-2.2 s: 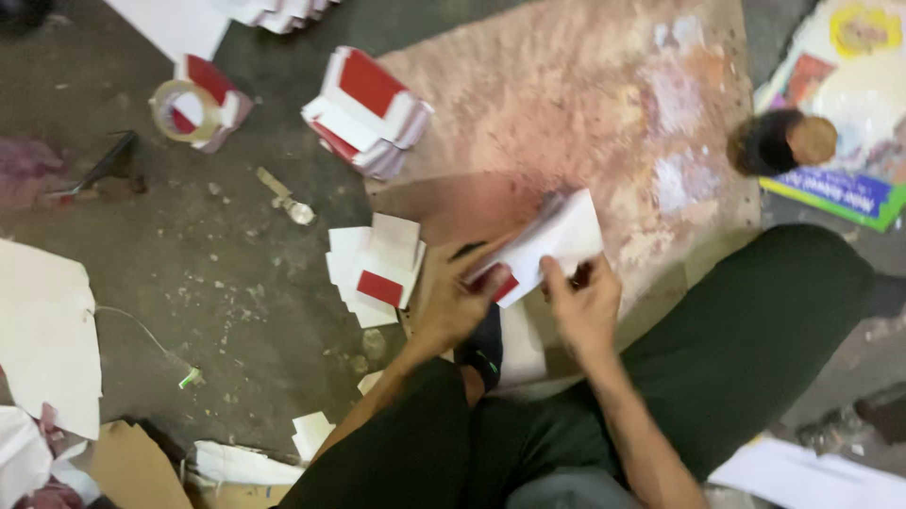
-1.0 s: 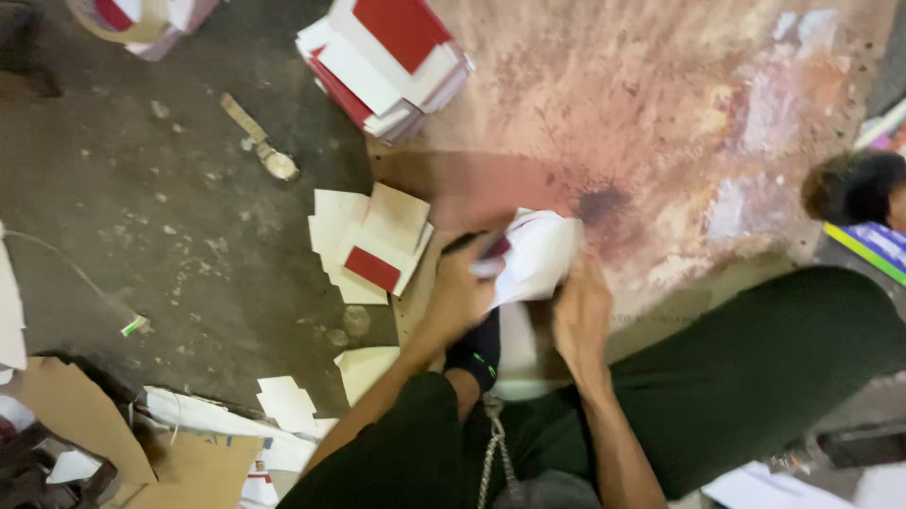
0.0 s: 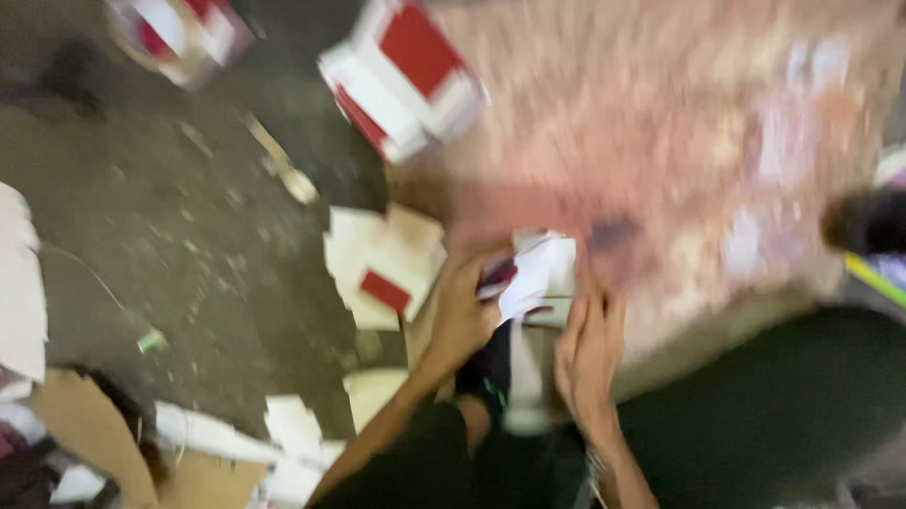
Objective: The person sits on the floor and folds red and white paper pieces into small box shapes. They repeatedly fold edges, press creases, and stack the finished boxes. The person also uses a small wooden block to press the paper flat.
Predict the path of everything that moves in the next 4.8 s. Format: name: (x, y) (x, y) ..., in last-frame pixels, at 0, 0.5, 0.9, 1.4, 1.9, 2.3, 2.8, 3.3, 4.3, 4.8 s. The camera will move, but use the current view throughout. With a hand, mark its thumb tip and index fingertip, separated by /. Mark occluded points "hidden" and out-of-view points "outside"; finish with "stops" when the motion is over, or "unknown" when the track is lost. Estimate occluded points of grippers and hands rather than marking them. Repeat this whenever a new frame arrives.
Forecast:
bunch of red and white paper box blanks: (529, 276) (521, 265) (515, 269) (517, 281) (534, 282) (520, 282) (517, 279) (509, 281) (528, 281) (526, 270)
left hand: (480, 258)/(480, 239) (491, 263)/(486, 236) (505, 265)/(491, 244) (498, 267)/(489, 241) (501, 275)/(493, 248) (502, 276)/(496, 253) (507, 270)/(494, 240) (487, 272)/(481, 249) (511, 290)/(493, 270) (500, 258)/(482, 235)
right hand: (560, 296)/(562, 273) (557, 288)/(562, 268) (553, 268)/(552, 253) (551, 291)/(550, 270) (562, 301)/(566, 282) (575, 299)/(571, 282) (560, 291)/(559, 270) (559, 286)/(556, 274) (559, 300)/(562, 283) (556, 292)/(564, 271)

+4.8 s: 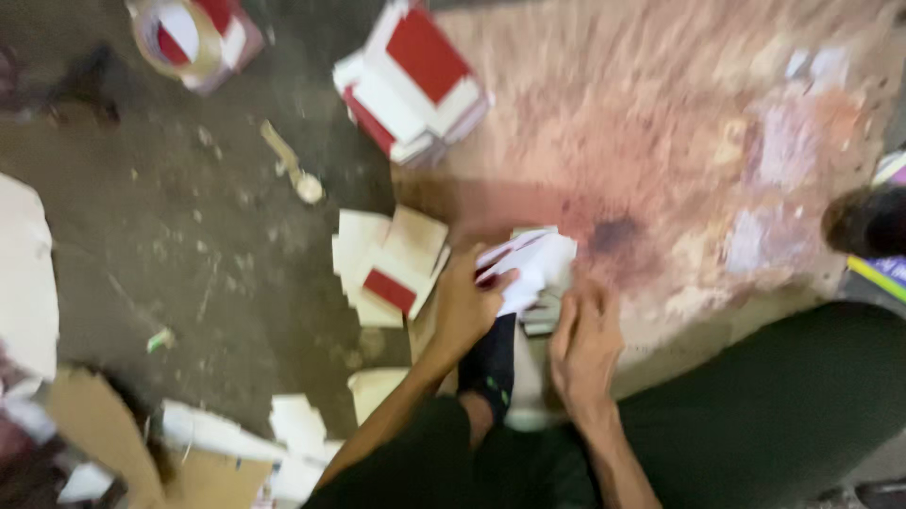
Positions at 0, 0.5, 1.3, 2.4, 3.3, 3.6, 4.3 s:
bunch of red and white paper box blanks: (525, 269) (520, 279) (533, 295) (514, 274) (513, 263) (494, 253) (514, 281)
left hand: (500, 257)/(481, 235) (495, 264)/(483, 245) (508, 288)/(504, 275) (496, 295)/(490, 272) (486, 276)/(475, 252) (491, 274)/(480, 252) (489, 267)/(482, 241)
right hand: (555, 291)/(563, 270) (553, 298)/(558, 279) (548, 298)/(558, 286) (558, 324)/(561, 318) (547, 309)/(551, 287) (546, 316)/(547, 300) (549, 300)/(549, 282)

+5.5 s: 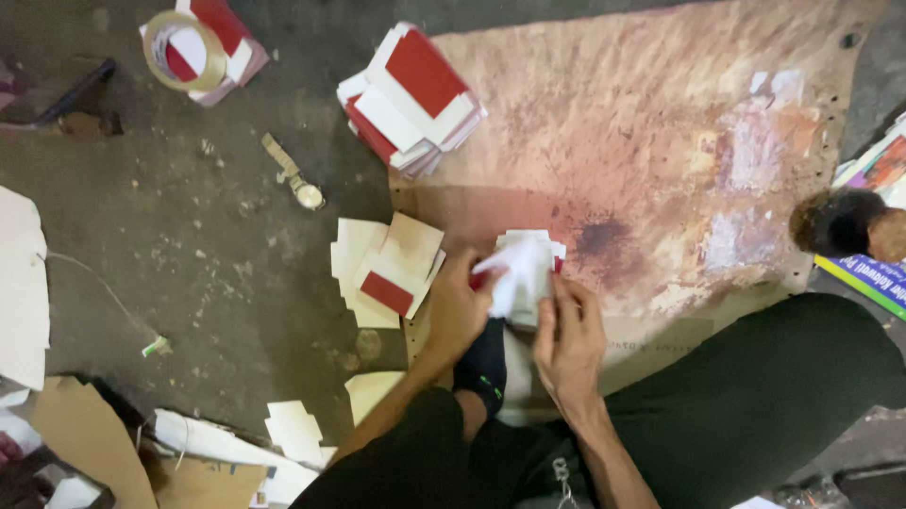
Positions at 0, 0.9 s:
right hand: (539, 301)/(543, 283) (560, 289)/(569, 281)

